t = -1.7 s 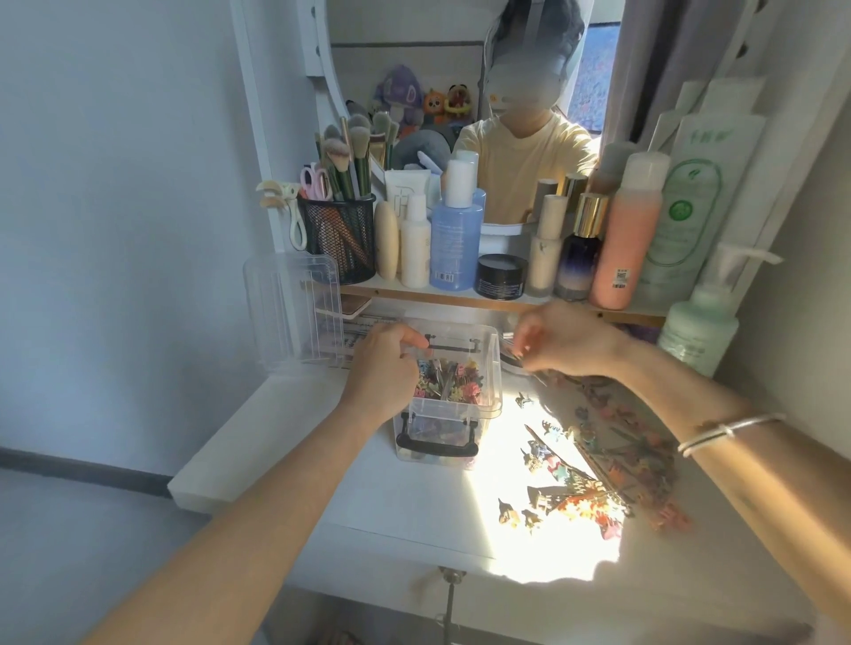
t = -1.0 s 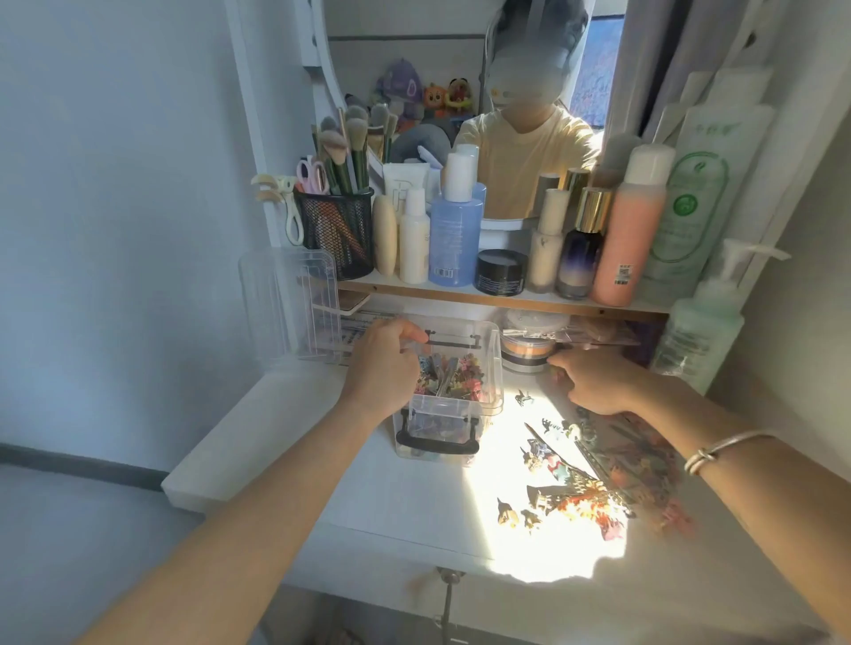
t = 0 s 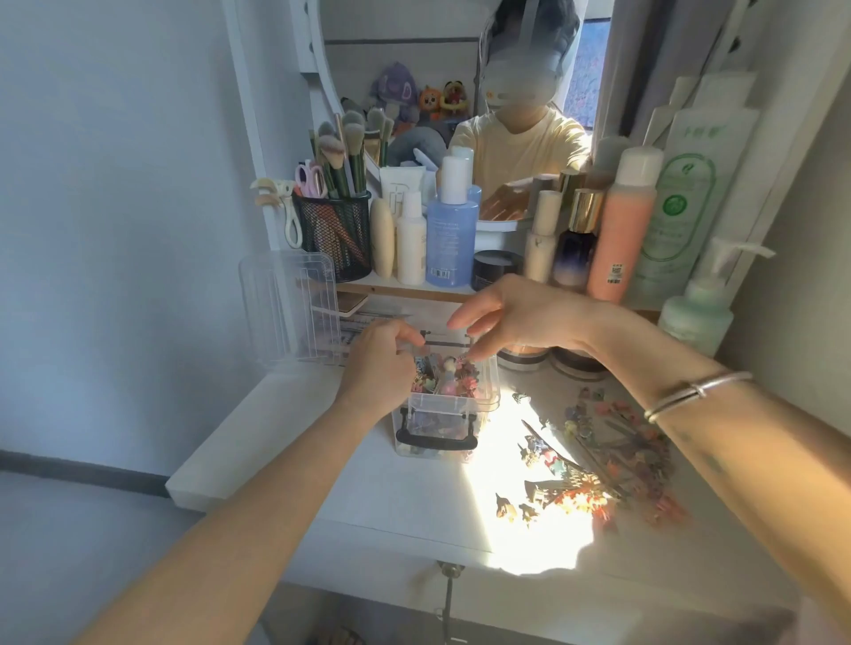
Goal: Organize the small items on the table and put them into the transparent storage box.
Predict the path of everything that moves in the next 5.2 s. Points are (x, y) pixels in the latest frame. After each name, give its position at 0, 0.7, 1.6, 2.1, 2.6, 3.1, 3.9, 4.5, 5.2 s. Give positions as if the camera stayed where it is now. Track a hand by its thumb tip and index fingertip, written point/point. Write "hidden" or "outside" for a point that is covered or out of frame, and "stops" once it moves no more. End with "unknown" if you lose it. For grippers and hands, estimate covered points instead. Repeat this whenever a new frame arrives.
transparent storage box with black latches: (441, 392) (422, 390) (348, 395) (336, 395) (399, 394) (467, 394) (459, 400) (453, 400) (452, 399)
small dark claw clip: (520, 398) (486, 426) hidden hidden hidden hidden hidden hidden hidden
left hand: (397, 342)/(418, 334) (377, 342)/(399, 338) (301, 349)/(319, 341) (292, 345)/(308, 340) (360, 343)/(376, 338) (434, 337)/(451, 336) (423, 341)/(440, 340) (414, 343)/(430, 341) (410, 344)/(425, 341)
right hand: (466, 359)/(446, 325) (478, 431)/(468, 416) (446, 374)/(422, 344) (393, 374)/(403, 375) (407, 329)/(396, 322) (571, 382)/(579, 368) (486, 336)/(475, 324) (552, 412)/(575, 407) (465, 330)/(452, 328)

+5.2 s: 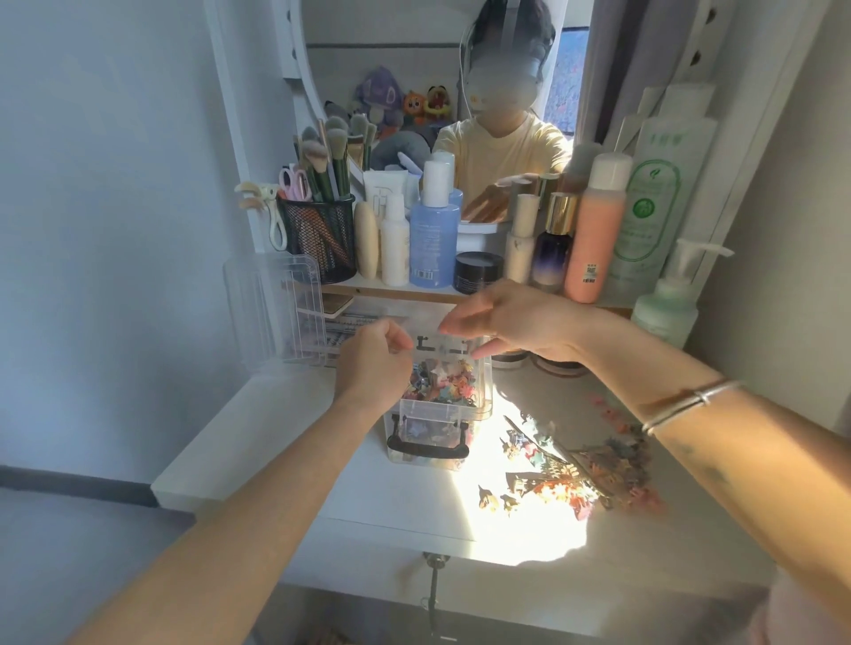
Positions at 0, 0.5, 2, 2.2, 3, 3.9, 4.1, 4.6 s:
small orange flower claw clip: (488, 500) (488, 500) (488, 500) (488, 500) (488, 500) (488, 500) (491, 480) (497, 435)
left hand: (394, 344)/(409, 340) (392, 346)/(408, 344) (379, 350)/(394, 347) stops
right hand: (447, 329)/(435, 327) (510, 457)/(499, 403) unknown

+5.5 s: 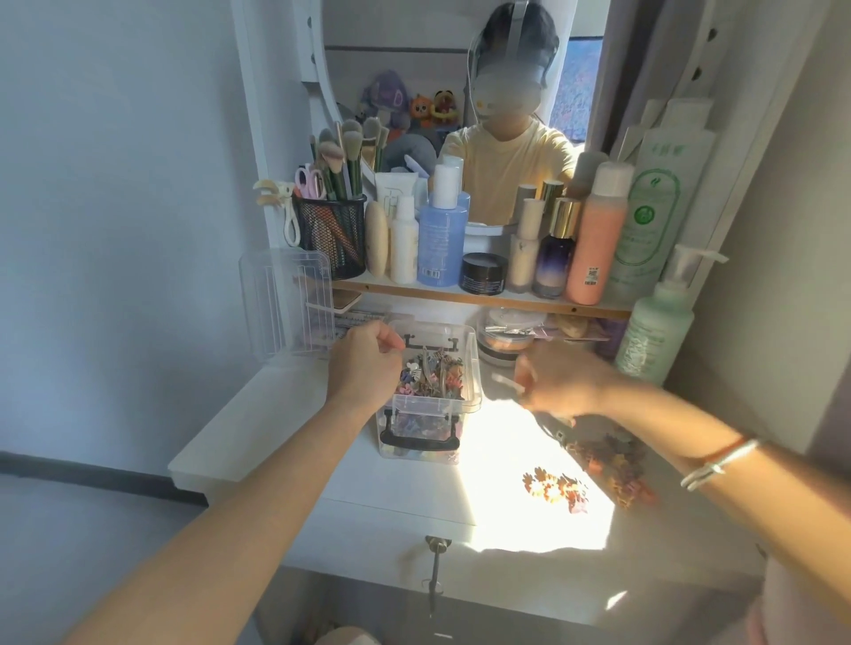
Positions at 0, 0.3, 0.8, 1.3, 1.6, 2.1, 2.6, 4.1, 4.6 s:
transparent storage box with black latches: (428, 391) (431, 393) (440, 393) (439, 393) (438, 394) (437, 405) (442, 414) (479, 404) (479, 403)
long metal hair clip: (521, 392) (460, 340) hidden hidden hidden hidden hidden hidden hidden
bunch of orange flower clips: (545, 485) (545, 485) (543, 482) (534, 467) (497, 336) (453, 390) hidden hidden hidden
small pink flower clip: (576, 499) (576, 499) (576, 499) (576, 499) (576, 499) (576, 499) (552, 440) hidden hidden
left hand: (384, 344)/(399, 343) (386, 346)/(402, 343) (396, 346)/(409, 344) (396, 347)/(411, 346) (398, 347)/(412, 349) (399, 358)/(410, 358) (399, 365)/(413, 364) (433, 355)/(449, 351) (434, 355)/(450, 350)
right hand: (526, 402)/(526, 401) (469, 327)/(476, 330) (527, 516)/(516, 465) (530, 485)/(520, 471) (491, 357)/(493, 346) (520, 401)/(503, 378) (558, 437)/(543, 449) (503, 317)/(491, 312) (543, 418)/(552, 382)

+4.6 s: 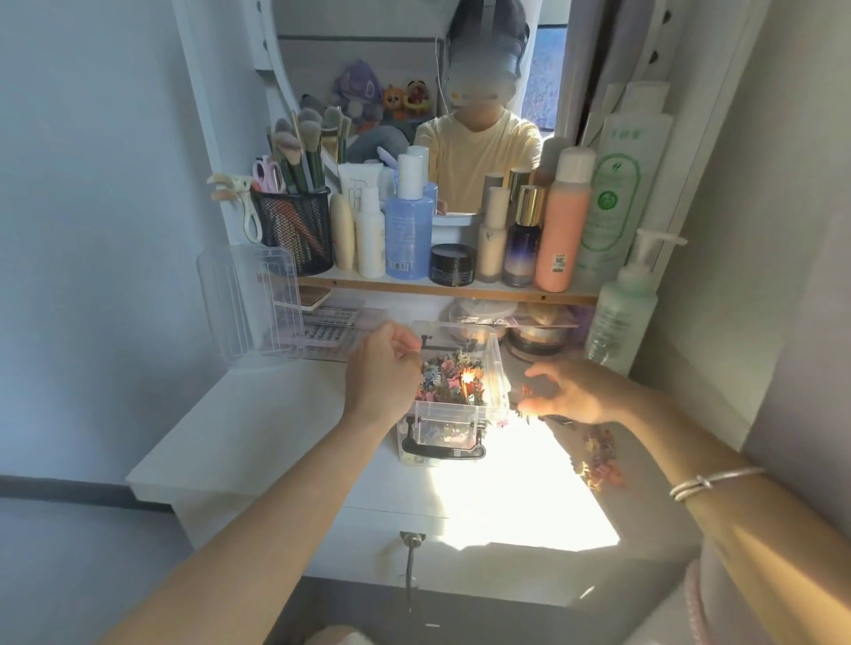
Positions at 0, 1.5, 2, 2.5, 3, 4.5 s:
long metal hair clip: hidden (533, 420) (513, 336) hidden hidden hidden
left hand: (402, 349)/(418, 343) (401, 349)/(419, 346) (403, 344)/(420, 343) (405, 344)/(423, 345) (409, 342)/(425, 344) (416, 351)/(436, 352)
right hand: (515, 406)/(524, 370) (546, 429)/(552, 428) (520, 342)/(515, 344) (580, 399)/(554, 369) (571, 393)/(551, 401) (570, 452)/(570, 437)

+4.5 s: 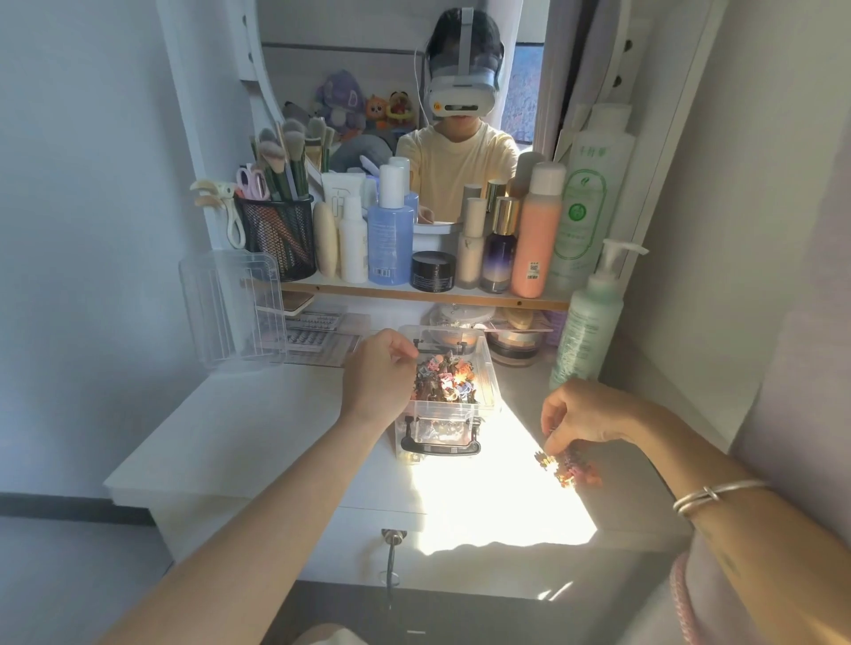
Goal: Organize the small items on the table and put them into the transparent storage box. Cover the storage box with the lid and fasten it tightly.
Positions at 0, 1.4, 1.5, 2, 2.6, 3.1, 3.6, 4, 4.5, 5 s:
transparent storage box with black latches: (444, 395) (445, 394) (445, 394) (446, 395) (445, 395) (407, 403) (298, 401) (276, 390) stops
transparent ribbed box lid: (233, 309) (233, 309) (233, 309) (233, 309) (233, 309) (233, 309) (233, 309) (231, 299) (197, 228) (263, 333)
bunch of red and orange flower clips: (573, 472) (562, 471) (561, 467) (457, 333) hidden hidden hidden hidden hidden hidden
left hand: (398, 354)/(417, 355) (395, 355)/(414, 356) (396, 354)/(416, 356) (399, 356)/(417, 355) (398, 356)/(418, 355) (364, 359)/(376, 336) (232, 347)/(267, 321) (197, 293)/(174, 275) (176, 234)/(135, 162) (276, 320)/(275, 337)
right hand: (545, 450)/(545, 436) (548, 473)/(546, 453) (546, 466)/(544, 450) (458, 342)/(458, 328) (565, 506)/(556, 477) (409, 357)/(398, 341) (309, 306)/(300, 305) (267, 281)/(273, 252) (235, 221)/(247, 229) (323, 307)/(316, 318)

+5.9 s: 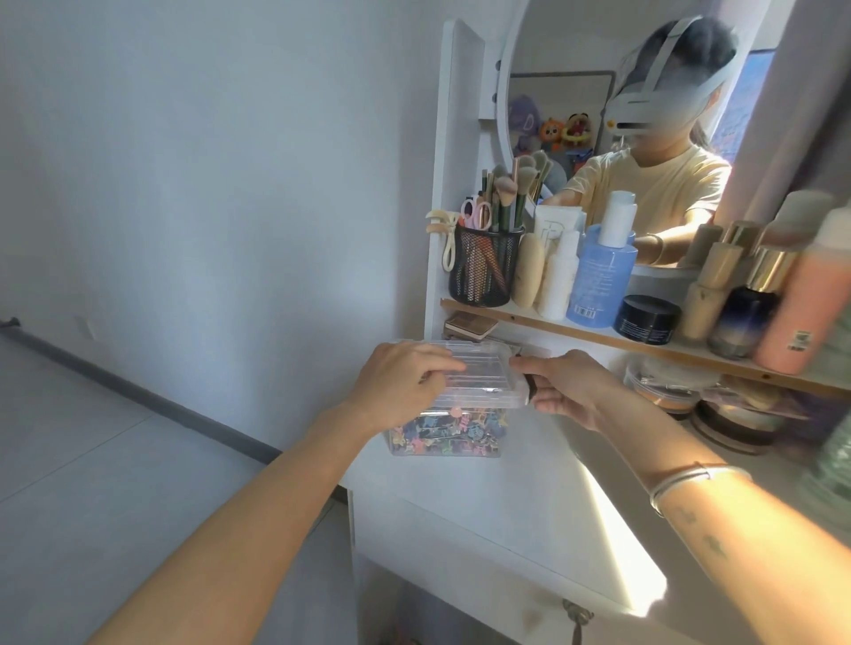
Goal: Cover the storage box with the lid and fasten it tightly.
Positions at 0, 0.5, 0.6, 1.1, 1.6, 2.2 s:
transparent storage box with black latches: (451, 415) (450, 414) (449, 413) (450, 413) (451, 410) (445, 387)
transparent ribbed box lid: (459, 374) (457, 373) (456, 372) (452, 371) (453, 369) (450, 347)
left hand: (436, 362)/(467, 361) (436, 362)/(451, 347) (428, 356)/(421, 319) (396, 361)/(398, 347) (390, 351)/(409, 359) (405, 319)/(421, 317)
right hand: (504, 361)/(509, 375) (511, 351)/(521, 362) (509, 352)/(517, 375) (502, 355)/(501, 376) (513, 351)/(511, 377) (508, 338)/(510, 344)

